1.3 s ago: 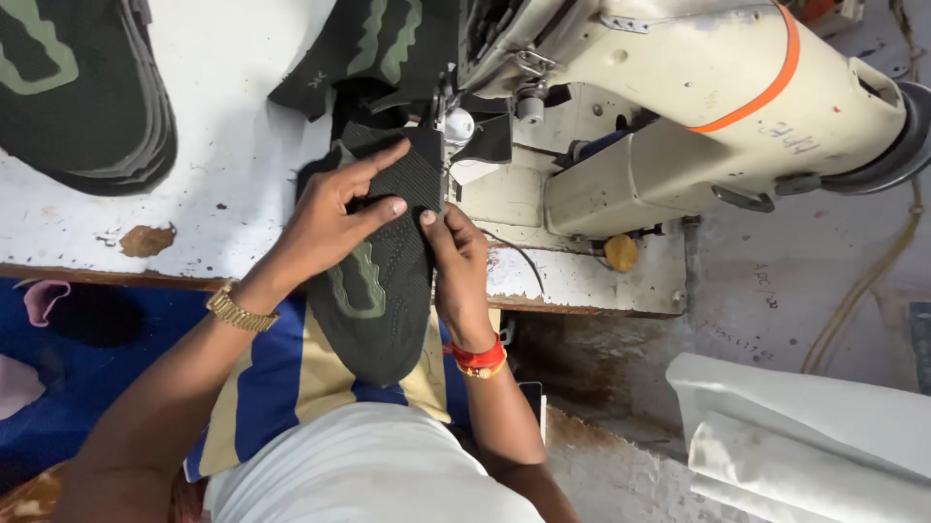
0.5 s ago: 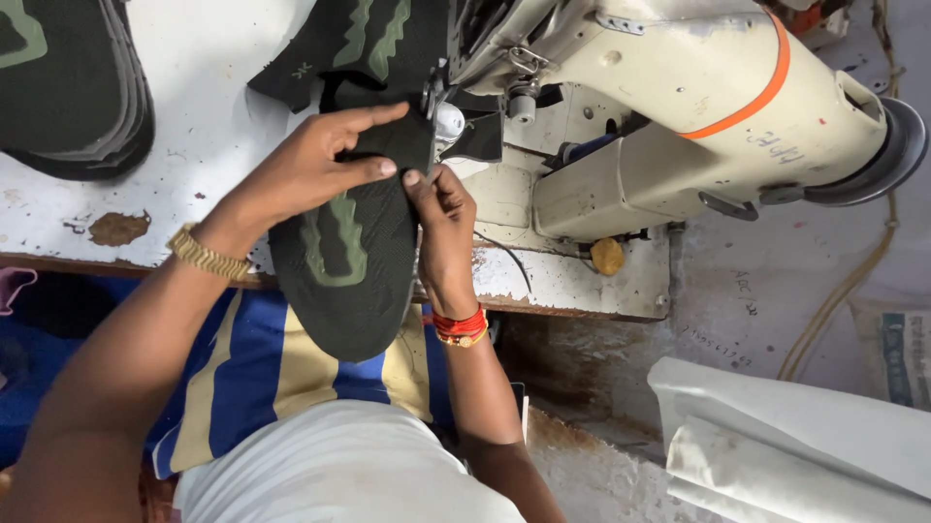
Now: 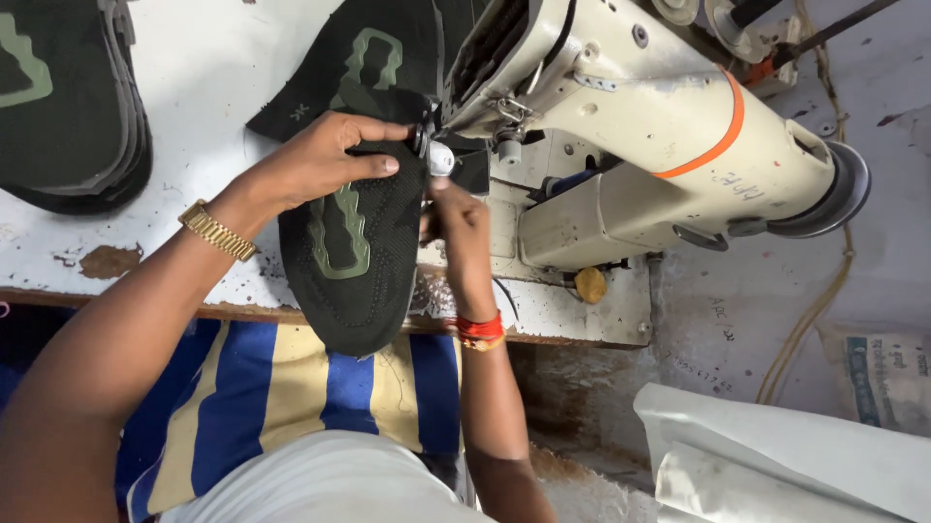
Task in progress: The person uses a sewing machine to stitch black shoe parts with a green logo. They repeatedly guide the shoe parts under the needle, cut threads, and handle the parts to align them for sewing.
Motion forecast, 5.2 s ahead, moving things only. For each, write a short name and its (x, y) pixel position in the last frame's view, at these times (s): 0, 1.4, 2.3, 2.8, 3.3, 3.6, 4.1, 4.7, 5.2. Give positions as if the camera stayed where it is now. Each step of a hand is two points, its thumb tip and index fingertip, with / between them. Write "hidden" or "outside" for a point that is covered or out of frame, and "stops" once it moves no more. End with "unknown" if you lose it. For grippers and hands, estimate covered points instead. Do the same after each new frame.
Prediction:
black shoe upper with green logo: (349, 225) (330, 221) (340, 127) (338, 99) (283, 110) (261, 165) (312, 222) (340, 159) (364, 106)
left hand: (396, 167)/(410, 129) (355, 207)/(389, 140) unknown
right hand: (439, 182)/(423, 207) (408, 203)/(398, 190) (395, 221)/(382, 219) (403, 193)/(391, 201) (401, 184)/(390, 199) (405, 186)/(395, 201) (406, 209)/(398, 208) (407, 230)/(403, 252) (592, 257)/(638, 241)

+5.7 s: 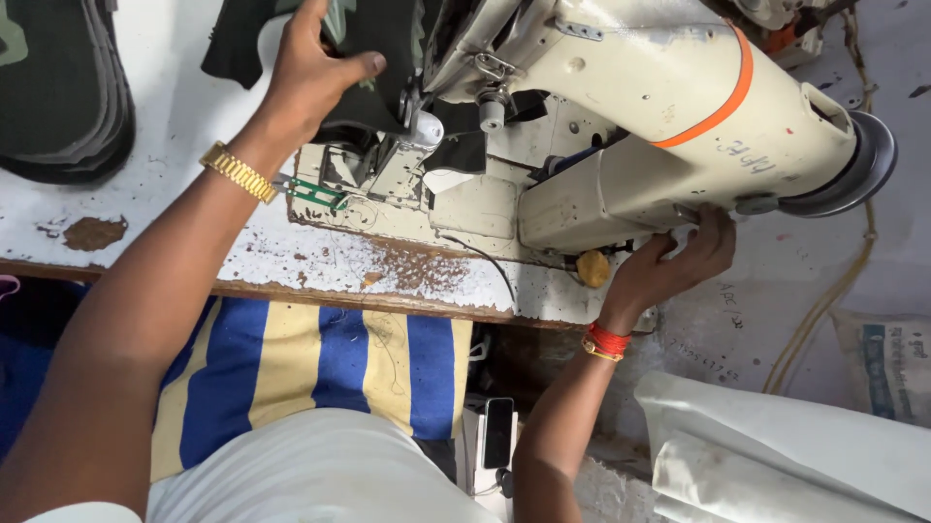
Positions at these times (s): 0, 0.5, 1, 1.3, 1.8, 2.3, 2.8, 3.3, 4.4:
black shoe upper with green logo: (356, 29) (384, 10) (382, 44) stops
black shoe upper with green logo: (32, 55) (32, 55) (32, 55) (32, 55) outside (30, 295) (215, 331) (353, 306) (327, 231)
left hand: (377, 62)/outside (402, 44)/outside (302, 106)/(271, 50) (132, 185)/(65, 101) (50, 142)/(44, 116) (266, 319)/(260, 305) (292, 230)/(208, 144) (385, 222)/(400, 171) (387, 164)/(402, 111)
right hand: (667, 245)/(707, 207) (673, 254)/(712, 222) (372, 277)/(374, 245) (382, 281)/(382, 251) (382, 279)/(381, 250) (299, 221)/(267, 220) (326, 259)/(320, 238) (401, 241)/(389, 239) (406, 176)/(398, 183)

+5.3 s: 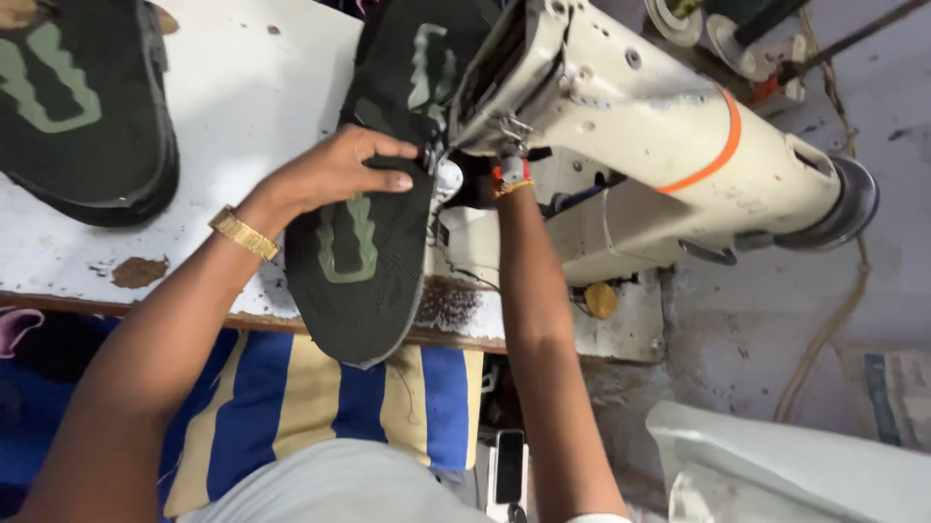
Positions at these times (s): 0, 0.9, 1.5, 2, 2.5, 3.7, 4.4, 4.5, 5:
black shoe upper with green logo: (425, 70) (420, 103) stops
black shoe upper with green logo: (354, 232) (346, 239) (346, 166) (347, 122) (304, 129) (333, 209) (363, 145) (366, 131) (387, 77)
left hand: (407, 190)/(415, 155) (380, 220)/(410, 162) (381, 150)/(409, 107) unknown
right hand: (454, 138)/(454, 122) (414, 219)/(406, 215) (408, 240)/(396, 240) (404, 223)/(390, 222) (406, 208)/(396, 219) (408, 258)/(400, 255) (453, 242)/(451, 227) (524, 250)/(545, 229) (641, 290)/(679, 264)

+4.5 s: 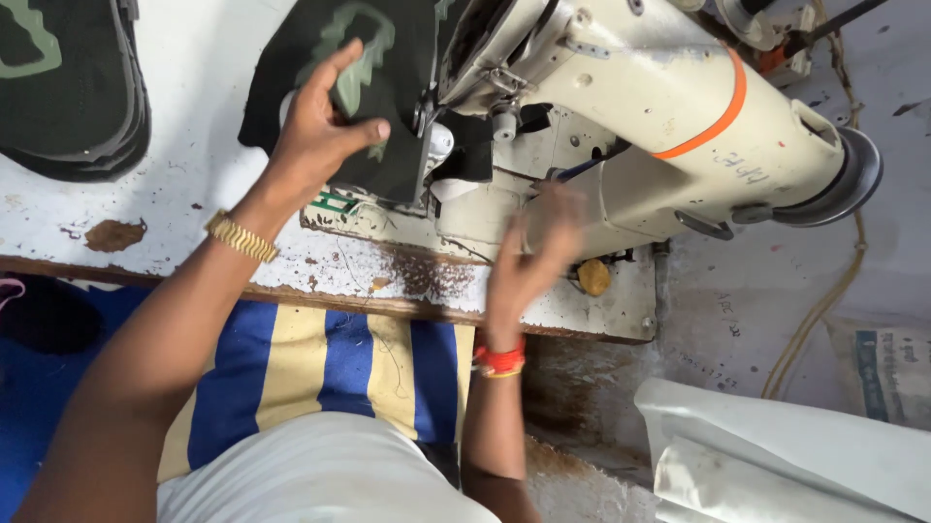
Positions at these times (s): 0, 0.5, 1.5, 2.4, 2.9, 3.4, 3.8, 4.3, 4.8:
black shoe upper with green logo: (356, 80) (380, 21) (372, 52) stops
black shoe upper with green logo: (41, 51) (41, 51) (41, 51) (41, 51) (11, 3) (259, 259) (342, 279) (358, 260) (352, 248)
left hand: (386, 132)/(361, 46) (401, 58)/outside (324, 108)/(310, 69) (160, 187)/(105, 99) outside (314, 352)/(309, 308) (373, 235)/(366, 155) (398, 210)/(406, 145) (398, 205)/(411, 138)
right hand: (522, 212)/(545, 190) (642, 259)/(684, 232) (378, 269)/(381, 234) (389, 279)/(389, 250) (374, 285)/(372, 256) (329, 226)/(315, 229) (396, 253)/(403, 275) (415, 230)/(410, 254) (415, 213)/(413, 240)

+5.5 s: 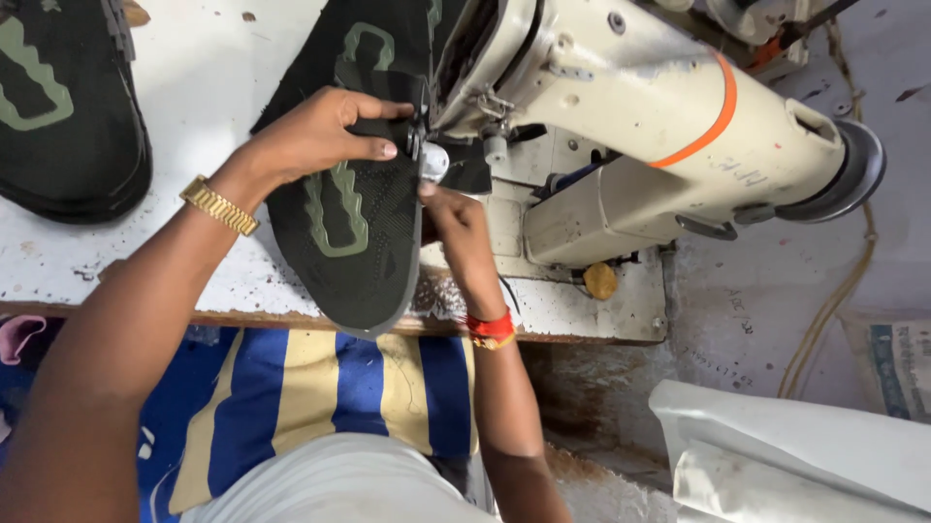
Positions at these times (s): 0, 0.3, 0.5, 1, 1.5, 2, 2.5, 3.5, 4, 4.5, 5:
black shoe upper with green logo: (364, 52) (364, 52) (371, 62) (398, 42) (379, 44) stops
black shoe upper with green logo: (346, 206) (347, 206) (349, 215) (362, 199) (347, 197) (322, 195) (326, 128) (273, 86) (277, 180) (307, 195) (325, 158)
left hand: (394, 156)/(412, 114) (396, 156)/(415, 112) (398, 160)/(415, 118) (406, 148)/(422, 109) (403, 148)/(422, 108) (353, 171)/(382, 102) (359, 103)/(390, 46) (272, 38)/(263, 11) (265, 186)/(252, 120) (315, 215)/(284, 155) (367, 207)/(341, 130)
right hand: (432, 186)/(417, 199) (461, 147)/(456, 133) (429, 118)/(429, 85) (469, 121)/(480, 107) (444, 209)/(437, 202) (381, 258)/(371, 252) (384, 221)/(370, 224) (389, 166)/(379, 175) (395, 170)/(387, 184) (388, 233)/(380, 234) (394, 211)/(386, 216)

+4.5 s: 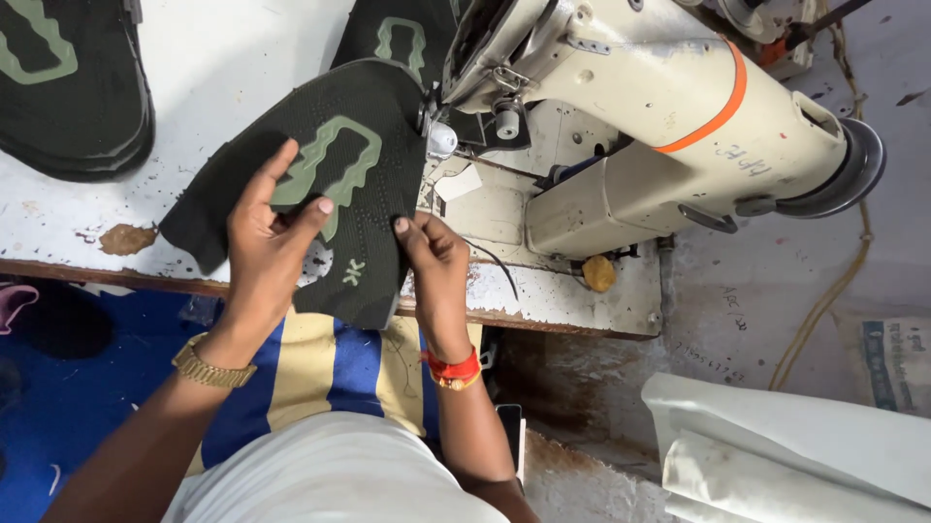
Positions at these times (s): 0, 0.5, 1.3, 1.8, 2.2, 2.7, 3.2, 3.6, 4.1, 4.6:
black shoe upper with green logo: (320, 182) (339, 144) (368, 81) (378, 39) (378, 22) (284, 26) (382, 267) (346, 253) (337, 238) (331, 242)
left hand: (330, 203)/(298, 141) (381, 195)/(356, 116) (394, 116)/(374, 38) (395, 76)/outside (399, 59)/outside (379, 124)/(376, 83) (367, 255)/(377, 234) (303, 291)/(320, 262) (316, 300)/(319, 290) (319, 304)/(325, 296)
right hand: (401, 223)/(392, 223) (408, 200)/(399, 206) (672, 245)/(717, 211) (675, 246)/(717, 209) (652, 253)/(700, 227) (660, 248)/(710, 218) (549, 242)/(548, 207) (444, 267)/(431, 246) (430, 271)/(422, 252) (433, 274)/(426, 251)

